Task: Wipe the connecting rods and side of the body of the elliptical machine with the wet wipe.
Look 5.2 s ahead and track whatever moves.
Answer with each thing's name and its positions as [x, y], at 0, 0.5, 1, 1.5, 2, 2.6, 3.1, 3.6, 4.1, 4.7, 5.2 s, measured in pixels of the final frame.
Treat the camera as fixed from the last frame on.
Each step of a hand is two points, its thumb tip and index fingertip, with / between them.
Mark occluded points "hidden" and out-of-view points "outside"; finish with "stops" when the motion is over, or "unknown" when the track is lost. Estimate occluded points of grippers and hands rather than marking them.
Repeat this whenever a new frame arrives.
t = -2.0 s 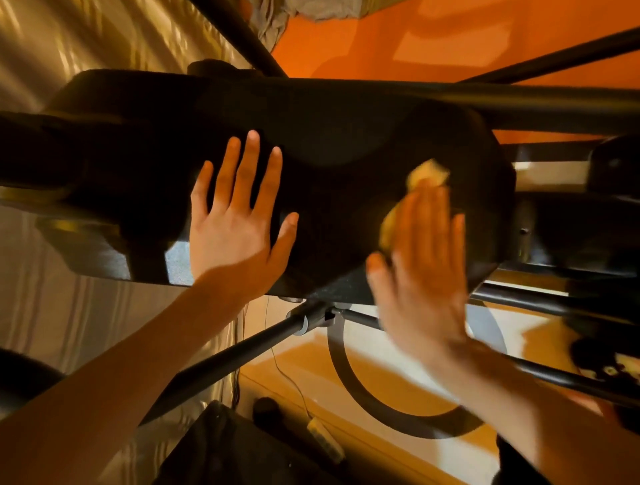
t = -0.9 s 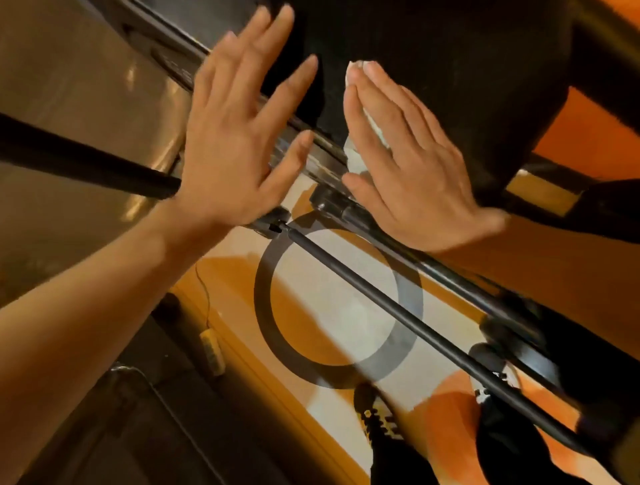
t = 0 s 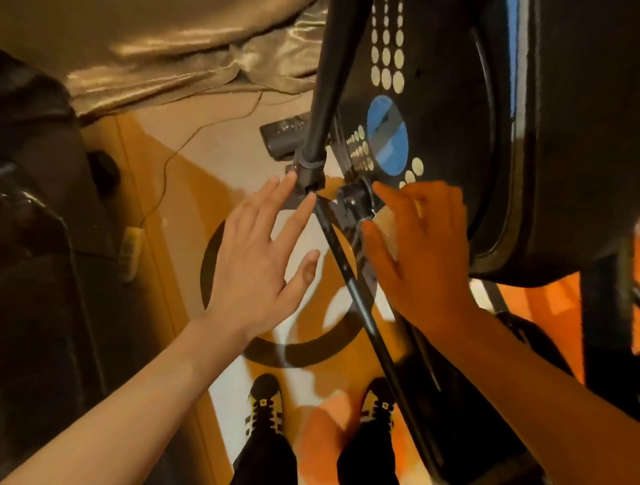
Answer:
white wet wipe: [385, 222] outside outside outside outside outside outside outside outside outside outside
left hand: [313, 243]/[309, 191] outside outside outside outside outside outside outside outside [334, 23]/outside outside
right hand: [371, 222]/[383, 191] outside outside outside unknown

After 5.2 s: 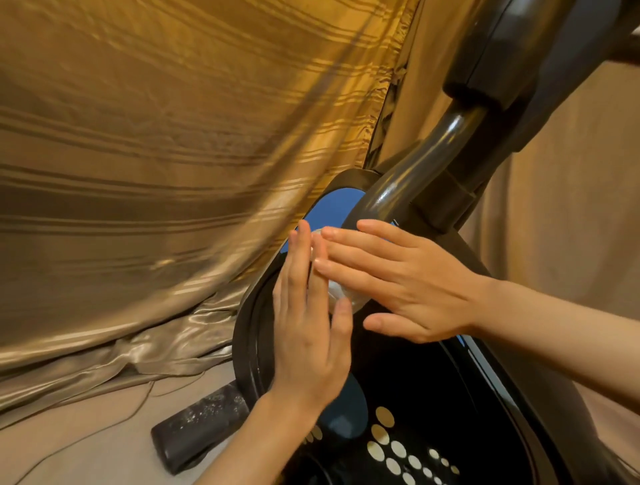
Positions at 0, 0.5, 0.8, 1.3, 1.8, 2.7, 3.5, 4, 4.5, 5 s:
white wet wipe: [335, 285] [347, 285] [332, 299] [299, 344] [285, 400] [292, 397] [342, 296] [406, 181] [363, 220] [361, 372]
left hand: [340, 287]/[310, 232] [333, 298]/[329, 264] [326, 313]/[309, 273] [304, 348]/[282, 313] [288, 392]/[269, 379] [305, 389]/[258, 372] [368, 292]/[309, 247] [455, 197]/[389, 151] [377, 250]/[326, 183] [323, 368]/[343, 342]
right hand: [351, 307]/[314, 245] [349, 285]/[317, 226] [344, 262]/[318, 217] [335, 264]/[316, 225] [330, 274]/[324, 225] [323, 273]/[332, 236] [338, 270]/[320, 229] [416, 197]/[399, 141] [352, 232]/[348, 189] [377, 377]/[377, 357]

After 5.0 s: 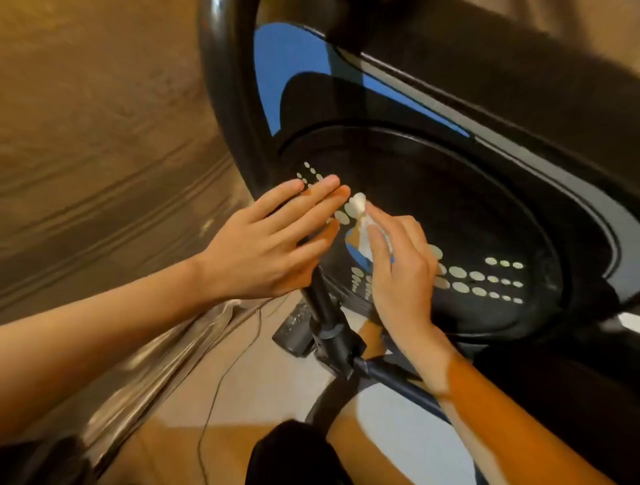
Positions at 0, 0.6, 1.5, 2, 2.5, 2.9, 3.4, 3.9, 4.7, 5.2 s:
white wet wipe: [362, 228] [346, 336] [348, 344] [348, 333] [349, 309] [357, 325] [355, 348] [352, 335] [358, 336] [350, 336]
left hand: [318, 243]/[328, 210] [323, 297]/[324, 271] [330, 318]/[330, 301] [337, 307]/[334, 287] [343, 310]/[334, 289] [327, 311]/[331, 297] [317, 315]/[328, 293] [316, 315]/[330, 295] [315, 315]/[331, 295] [321, 318]/[332, 297]
right hand: [378, 224]/[375, 205] [343, 338]/[349, 320] [348, 351]/[358, 329] [345, 328]/[354, 324] [342, 329]/[351, 308] [356, 328]/[366, 323] [337, 353]/[349, 349] [341, 344]/[356, 333] [355, 329]/[359, 331] [334, 349]/[344, 338]

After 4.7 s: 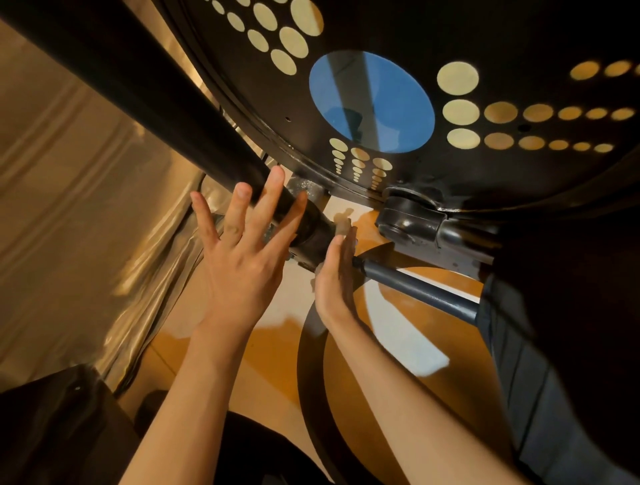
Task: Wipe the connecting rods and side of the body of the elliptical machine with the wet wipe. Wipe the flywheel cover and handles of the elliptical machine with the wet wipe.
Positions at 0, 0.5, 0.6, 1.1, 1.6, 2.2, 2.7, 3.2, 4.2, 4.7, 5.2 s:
white wet wipe: [344, 232] [333, 235] [332, 235] [317, 200] [278, 310] [293, 397] hidden hidden hidden hidden hidden
left hand: [275, 216]/[288, 184] [281, 219]/[292, 185] [289, 223]/[295, 187] [294, 252]/[290, 203] [240, 307]/[228, 297] [190, 475]/outside outside outside outside outside outside
right hand: [337, 225]/[347, 225] [311, 255]/[327, 237] [320, 249]/[331, 228] [313, 241]/[323, 211] [255, 310]/[271, 299] [261, 415]/[298, 376] outside/[212, 441] outside unknown

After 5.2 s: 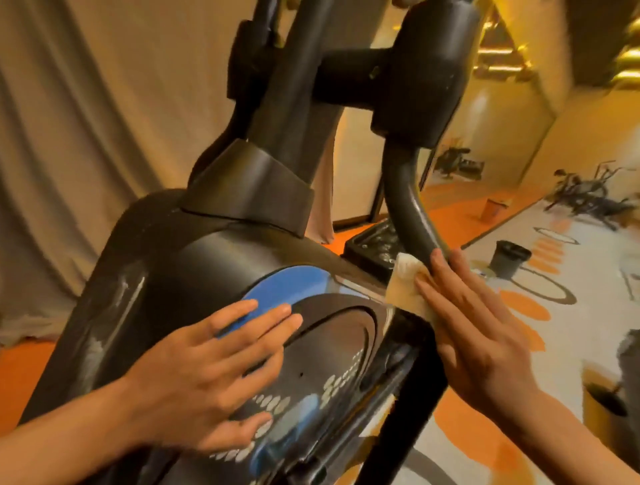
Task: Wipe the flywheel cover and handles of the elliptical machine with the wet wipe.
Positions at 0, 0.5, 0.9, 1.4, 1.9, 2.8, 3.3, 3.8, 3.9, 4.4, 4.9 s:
white wet wipe: [408, 285] [393, 199] [404, 217] [401, 233] [408, 272] [399, 408] [388, 425] [377, 443] [407, 388] [388, 414] outside
left hand: [271, 397]/[269, 343] [265, 385]/[249, 341] [257, 384]/[253, 334] [252, 385]/[248, 338] [252, 381]/[248, 335] [255, 382]/[245, 339] [254, 396]/[239, 347] [248, 398]/[239, 348] [249, 400]/[241, 347] [246, 412]/[242, 356] outside/[196, 445]
right hand: [435, 307]/[421, 269] [414, 232]/[415, 172] [421, 263]/[423, 206] [399, 284]/[425, 208] [403, 318]/[426, 246] [397, 481]/[381, 415] outside/[380, 434] outside/[368, 451] [406, 447]/[388, 392] outside/[368, 426] outside

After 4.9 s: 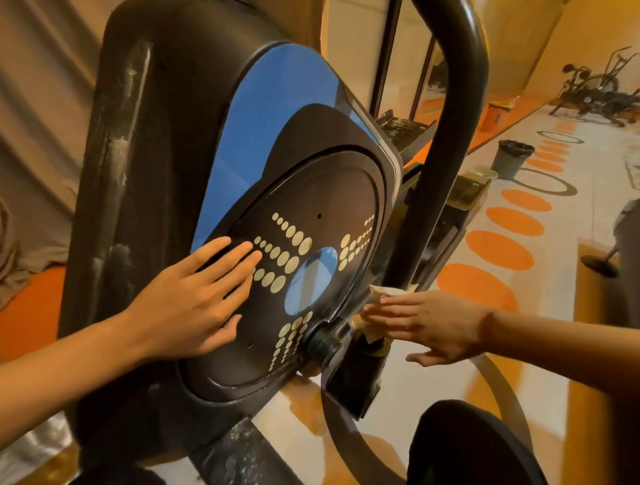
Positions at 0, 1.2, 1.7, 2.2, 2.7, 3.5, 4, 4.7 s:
white wet wipe: [378, 305] [361, 328] [350, 362] [347, 350] [353, 373] [345, 406] [342, 384] [347, 353]
right hand: [402, 350]/[371, 318] [375, 365]/[362, 336] [359, 408]/[350, 377] [354, 396]/[347, 366] [373, 415]/[358, 384] [366, 456]/[348, 420] [355, 428]/[340, 396] [357, 407]/[345, 365]

